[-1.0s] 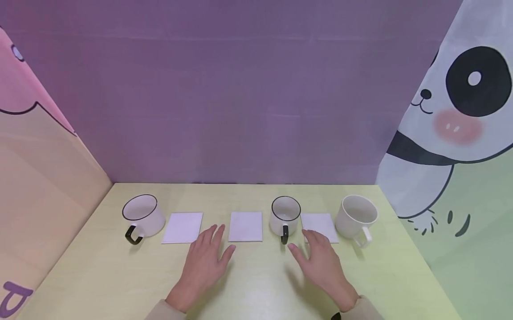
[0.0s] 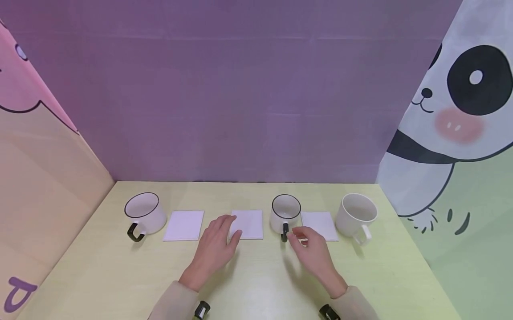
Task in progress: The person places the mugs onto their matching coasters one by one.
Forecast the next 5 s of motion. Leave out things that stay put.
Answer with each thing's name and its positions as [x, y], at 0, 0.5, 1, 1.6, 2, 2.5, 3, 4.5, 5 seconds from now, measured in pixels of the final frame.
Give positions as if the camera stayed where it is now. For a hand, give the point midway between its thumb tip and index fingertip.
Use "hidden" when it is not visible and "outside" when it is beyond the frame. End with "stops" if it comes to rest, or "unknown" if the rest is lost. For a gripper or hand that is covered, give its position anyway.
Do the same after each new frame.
right hand: [281, 231] [278, 229] [277, 226] [275, 227] [274, 227] [276, 227] [276, 227] stops

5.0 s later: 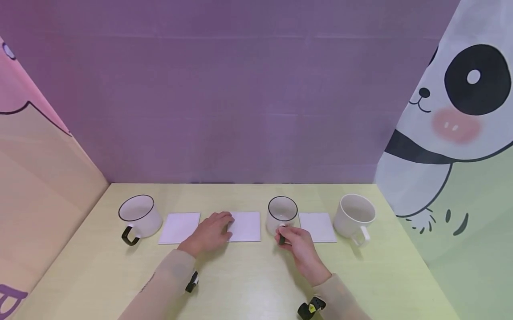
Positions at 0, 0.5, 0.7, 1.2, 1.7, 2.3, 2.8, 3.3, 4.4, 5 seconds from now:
small white mug with black rim and handle: [281, 216] [281, 211] [282, 211] [279, 209] [277, 208] [273, 208] [270, 208] [266, 207] [258, 207] [254, 207]
right hand: [270, 228] [270, 224] [270, 224] [268, 222] [266, 221] [262, 221] [259, 221] [255, 220] [247, 218] [242, 219]

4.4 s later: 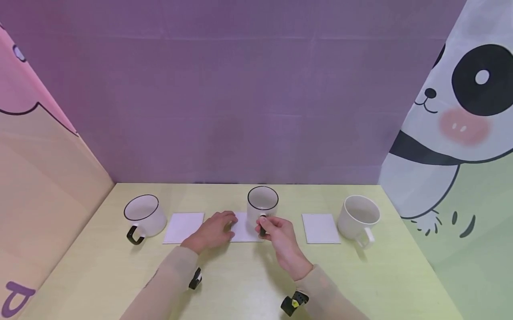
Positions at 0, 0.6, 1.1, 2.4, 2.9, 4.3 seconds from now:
small white mug with black rim and handle: [262, 207] [257, 207] [255, 208] [250, 207] [249, 210] [248, 213]
right hand: [251, 219] [246, 219] [244, 218] [240, 217] [238, 220] [236, 227]

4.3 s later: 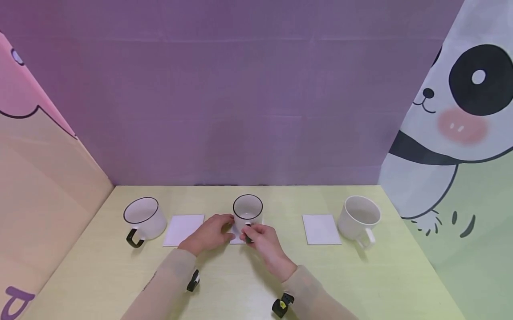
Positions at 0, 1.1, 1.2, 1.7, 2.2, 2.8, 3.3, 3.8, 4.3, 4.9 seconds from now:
right hand: [236, 228] [244, 233] [244, 233] [250, 234] [258, 232] [270, 231] [275, 231] [282, 229] [288, 229] [294, 229]

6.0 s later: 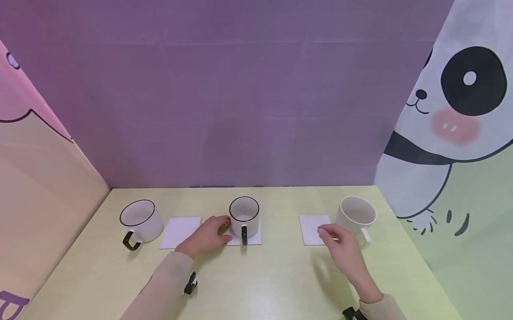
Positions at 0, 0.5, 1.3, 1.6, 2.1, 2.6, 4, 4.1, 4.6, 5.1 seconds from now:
right hand: [310, 228] [318, 226] [334, 222] [342, 221] [356, 220] [363, 223] [352, 232] stops

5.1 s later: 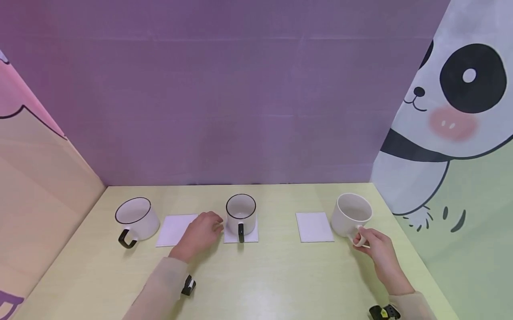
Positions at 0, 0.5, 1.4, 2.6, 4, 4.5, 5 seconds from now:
left hand: [217, 224] [213, 210] [222, 205] [251, 214] [273, 222] [279, 223] [284, 223]

